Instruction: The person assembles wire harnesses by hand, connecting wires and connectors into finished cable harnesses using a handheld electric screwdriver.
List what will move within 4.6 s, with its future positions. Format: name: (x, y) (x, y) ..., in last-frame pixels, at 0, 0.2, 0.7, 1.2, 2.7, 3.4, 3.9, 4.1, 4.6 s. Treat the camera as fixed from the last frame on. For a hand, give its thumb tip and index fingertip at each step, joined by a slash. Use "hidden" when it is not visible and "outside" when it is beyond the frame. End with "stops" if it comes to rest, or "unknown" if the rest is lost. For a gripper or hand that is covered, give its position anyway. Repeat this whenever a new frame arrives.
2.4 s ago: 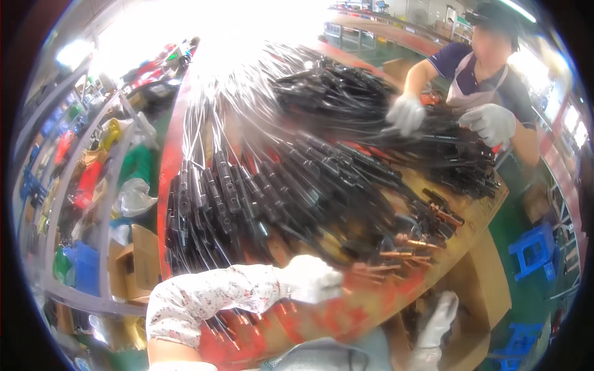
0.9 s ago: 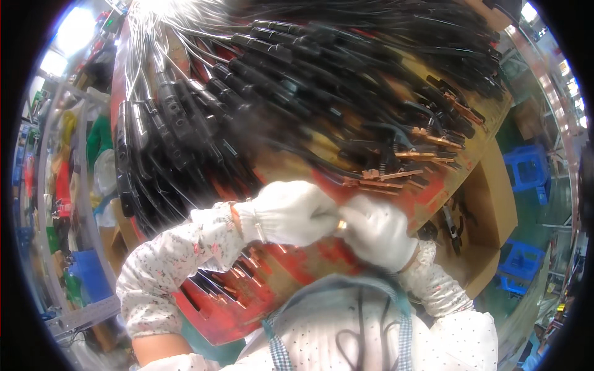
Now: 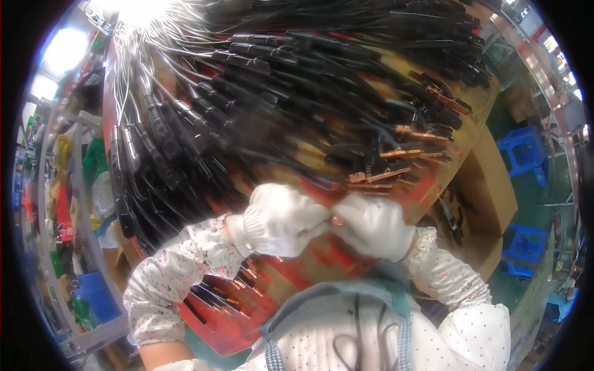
black cable with stripped copper end: (314, 225) (310, 227) (291, 217) (312, 224) (321, 232) (325, 229) (326, 219) stops
black and copper spring clamp: (339, 222) (337, 229) (321, 244) (371, 267) (348, 258) (421, 244) (363, 260) (373, 242) (354, 232)
left hand: (313, 229)/(314, 223) (314, 234)/(316, 224) (307, 227)/(310, 216) (314, 234)/(319, 225) (312, 236)/(328, 219) (315, 232)/(321, 231) (336, 227)/(343, 217) (334, 230)/(338, 224) (336, 230)/(342, 224)
right hand: (335, 228)/(336, 210) (333, 235)/(338, 222) (314, 231)/(313, 229) (379, 247)/(372, 241) (337, 236)/(329, 240) (434, 230)/(406, 226) (366, 230)/(359, 228) (373, 245)/(370, 231) (351, 243)/(351, 217)

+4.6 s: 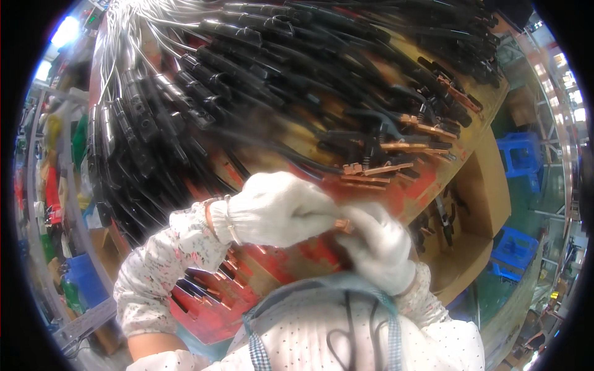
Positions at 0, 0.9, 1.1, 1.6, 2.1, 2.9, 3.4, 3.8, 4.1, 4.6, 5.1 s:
black cable with stripped copper end: (314, 214) (309, 218) (305, 219) (312, 224) (302, 224) (309, 205) (315, 209) (311, 209) (310, 204) (299, 206) (318, 204)
black and copper spring clamp: (344, 225) (328, 228) (327, 228) (327, 224) (335, 224) (323, 258) (323, 258) (323, 258) (323, 258) (322, 256) (376, 227)
left hand: (325, 224)/(332, 217) (311, 226)/(305, 228) (312, 229)/(304, 230) (308, 225)/(295, 225) (302, 230)/(307, 218) (310, 209)/(313, 204) (320, 219)/(318, 212) (313, 215)/(317, 206) (314, 210)/(316, 201) (311, 212)/(317, 205) (325, 216)/(332, 207)
right hand: (340, 237)/(343, 210) (332, 233)/(327, 213) (332, 234)/(331, 216) (331, 228)/(332, 212) (329, 231)/(332, 196) (335, 232)/(354, 200) (399, 211)/(393, 200) (340, 210)/(333, 223) (377, 214)/(381, 208) (347, 258)/(342, 250) (378, 237)/(380, 221)

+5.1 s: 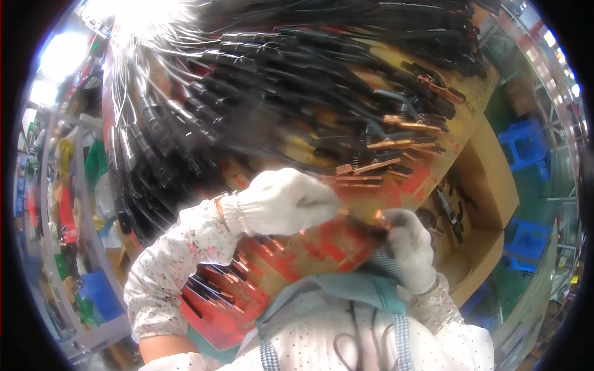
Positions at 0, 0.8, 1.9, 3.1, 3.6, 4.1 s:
black cable with stripped copper end: (317, 204) (339, 215) (349, 219) (328, 216) (317, 217) (312, 221)
black and copper spring clamp: (375, 223) (354, 220) hidden (371, 221) (346, 219) (330, 228)
left hand: (324, 214)/(331, 206) (335, 221)/(327, 205) (333, 215)/(323, 213) (333, 220)/(330, 211) (322, 223)/(320, 222) (319, 230)/(311, 233)
right hand: (378, 232)/(378, 217) (357, 232)/(354, 205) (362, 225)/(346, 208) (366, 228)/(366, 207) (348, 229)/(346, 207) (333, 229)/(334, 214)

